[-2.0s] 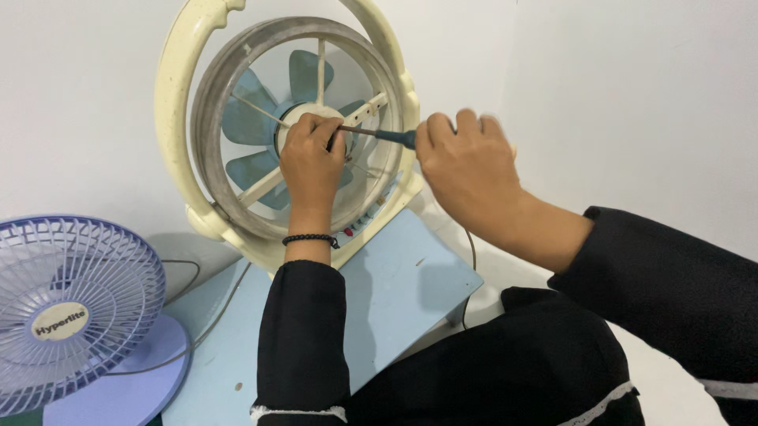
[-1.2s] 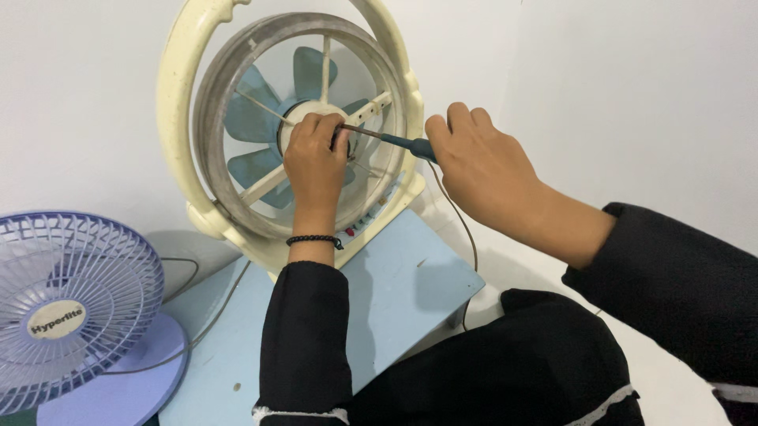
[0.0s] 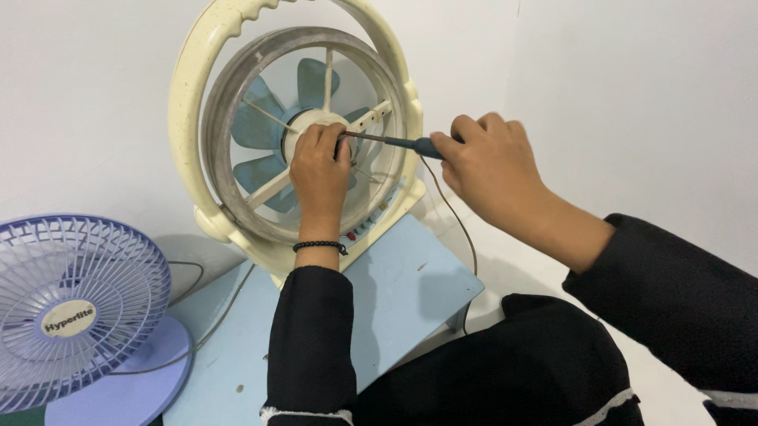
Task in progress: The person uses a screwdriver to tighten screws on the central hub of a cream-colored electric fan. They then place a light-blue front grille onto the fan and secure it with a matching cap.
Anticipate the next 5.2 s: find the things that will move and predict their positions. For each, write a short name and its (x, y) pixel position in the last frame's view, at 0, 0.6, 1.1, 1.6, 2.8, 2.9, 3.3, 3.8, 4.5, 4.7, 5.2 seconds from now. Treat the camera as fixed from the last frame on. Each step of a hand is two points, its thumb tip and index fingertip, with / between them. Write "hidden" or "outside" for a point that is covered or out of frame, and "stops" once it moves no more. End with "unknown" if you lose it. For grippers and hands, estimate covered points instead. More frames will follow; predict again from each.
dark green screwdriver: (423, 147) (414, 163) (417, 158) (414, 160) (408, 163) (411, 160) (423, 163) (421, 164) (453, 158) (443, 170) (434, 172)
right hand: (449, 164)/(435, 141) (445, 190)/(441, 157) (439, 173)/(432, 152) (447, 184)/(444, 158) (443, 177)/(443, 175) (440, 166)/(449, 173) (439, 158)/(440, 168) (472, 196)/(449, 159) (488, 194)/(488, 161) (479, 202)/(478, 172) (467, 202)/(467, 173)

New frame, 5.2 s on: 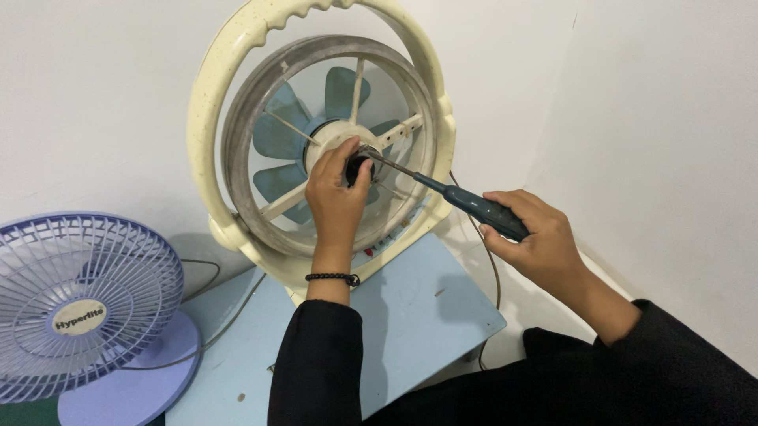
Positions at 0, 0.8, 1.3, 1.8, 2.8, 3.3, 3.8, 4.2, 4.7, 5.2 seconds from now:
dark green screwdriver: (451, 194) (450, 191) (449, 190) (449, 190) (440, 182) (443, 165) (432, 175) (433, 183) (443, 175) (442, 178)
left hand: (369, 163)/(357, 139) (368, 166)/(358, 144) (369, 167)/(363, 147) (370, 165)/(363, 147) (369, 155)/(362, 144) (375, 159)/(365, 143) (364, 154)/(362, 145) (367, 157)/(359, 139) (378, 164)/(359, 138) (390, 160)/(389, 153)
right hand: (484, 229)/(486, 198) (485, 227)/(487, 197) (483, 225)/(486, 193) (487, 216)/(481, 201) (468, 213)/(467, 188) (472, 156)/(471, 169) (480, 229)/(468, 176) (470, 221)/(487, 187) (500, 170)/(523, 220) (480, 225)/(503, 176)

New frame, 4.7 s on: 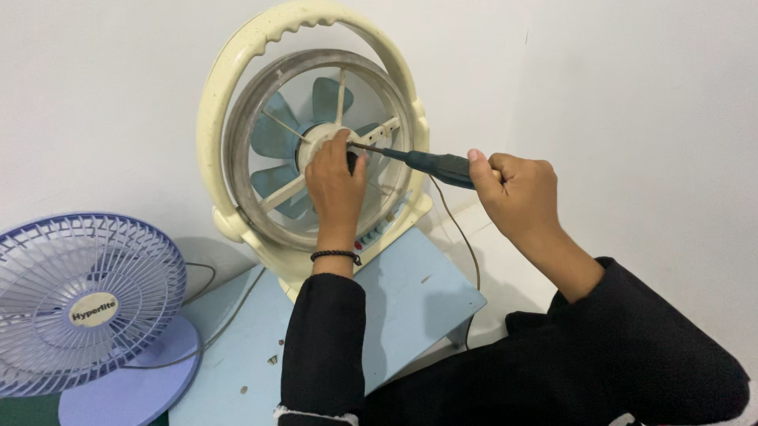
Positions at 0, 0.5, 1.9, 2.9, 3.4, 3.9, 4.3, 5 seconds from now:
dark green screwdriver: (424, 162) (425, 165) (424, 172) (428, 176) (430, 181) (426, 177) (437, 189) (369, 283)
left hand: (366, 158)/(348, 134) (377, 152)/(376, 146) (413, 170)/(411, 144) (413, 175)/(416, 151) (415, 177)/(420, 153) (413, 182)/(408, 144) (347, 252)/(329, 227) (261, 336)/(251, 326)
right hand: (474, 154)/(496, 199) (459, 203)/(476, 160) (463, 179)/(477, 209) (461, 194)/(460, 197) (453, 213)/(464, 197) (456, 212)/(464, 203) (470, 226)/(470, 203) (412, 294)/(403, 274)

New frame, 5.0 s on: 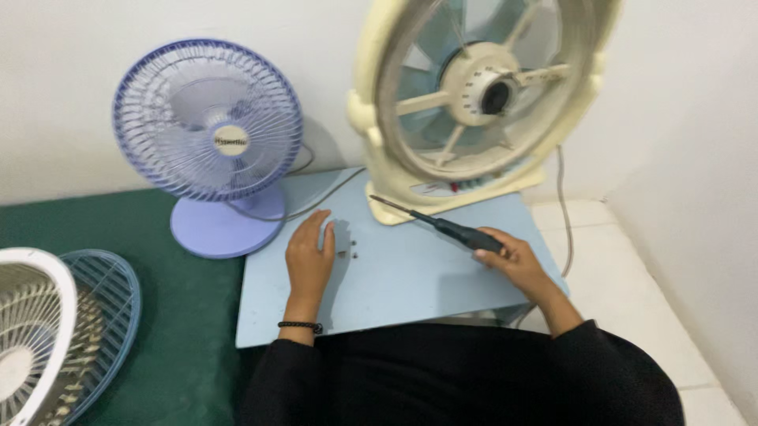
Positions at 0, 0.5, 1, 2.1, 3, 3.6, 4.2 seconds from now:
dark green screwdriver: (441, 225) (375, 229) (378, 234) (395, 228) stops
light-blue round front grille: (100, 322) (100, 322) (100, 322) (100, 322) (112, 293) (124, 290) (164, 304)
light-blue round cap: hidden hidden hidden hidden (150, 279) (151, 278) (116, 290)
cream basket-shaped fan grille: (28, 343) (28, 343) (28, 343) outside outside outside outside
left hand: (331, 224)/(327, 212) (329, 244)/(327, 237) (344, 253)/(342, 247) (109, 310)/(82, 301) (20, 364)/(13, 360) (156, 293)/(128, 278) (122, 296)/(113, 292)
right hand: (475, 254)/(472, 233) (402, 253)/(406, 231) (402, 260)/(407, 237) (367, 257)/(368, 243) (228, 262)/(231, 253) (252, 261)/(253, 244) (291, 270)/(292, 251)

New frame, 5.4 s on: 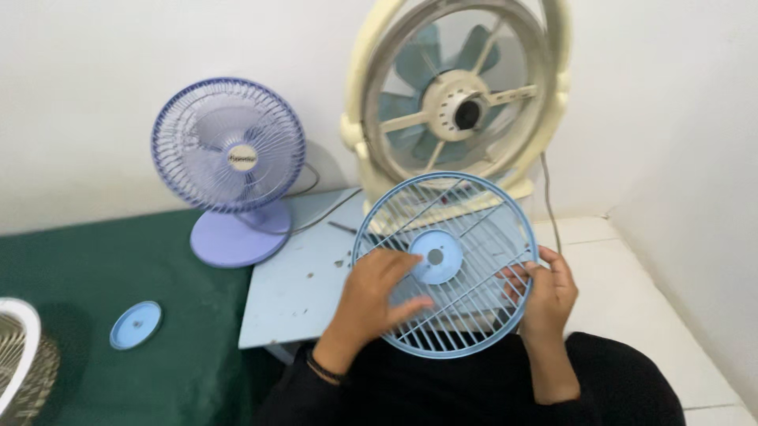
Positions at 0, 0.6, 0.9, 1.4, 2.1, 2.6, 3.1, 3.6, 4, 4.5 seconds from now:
light-blue round front grille: (444, 264) (597, 184) (538, 167) (501, 147) (459, 90) (447, 92) (446, 94) (448, 96) (449, 100) (442, 100)
left hand: (432, 302)/(418, 257) (483, 250)/(494, 231) (462, 229)/(459, 215) (424, 215)/(400, 189) (386, 118)/(341, 90) (395, 124)/(337, 92) stops
right hand: (533, 264)/(529, 249) (576, 219)/(610, 190) (495, 219)/(555, 178) (479, 203)/(524, 147) (468, 158)/(458, 105) (470, 156)/(459, 101) (466, 161)/(462, 100) (441, 155)/(481, 102) (435, 152)/(480, 105) (464, 137)/(446, 106)

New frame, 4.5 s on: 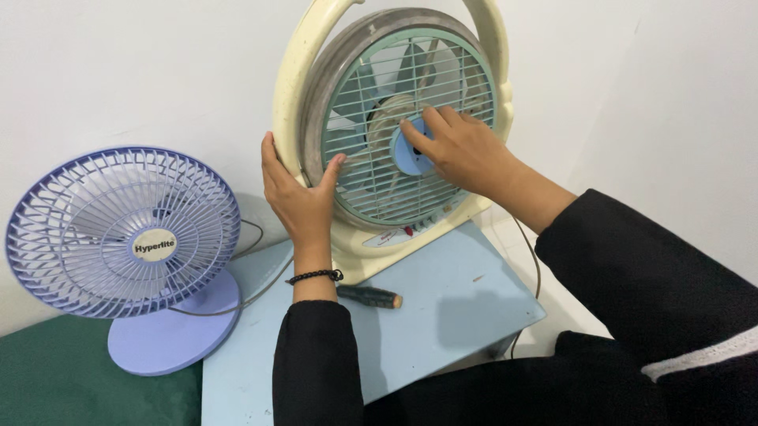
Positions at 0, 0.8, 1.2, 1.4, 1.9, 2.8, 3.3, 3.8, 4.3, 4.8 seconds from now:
right hand: (429, 151)/(403, 120) (440, 169)/(409, 114) (436, 173)/(393, 128) (444, 168)/(395, 131) (434, 173)/(398, 119) (412, 179)/(434, 107) (437, 167)/(394, 127) (432, 170)/(426, 106) (407, 170)/(443, 119) (428, 181)/(421, 116)

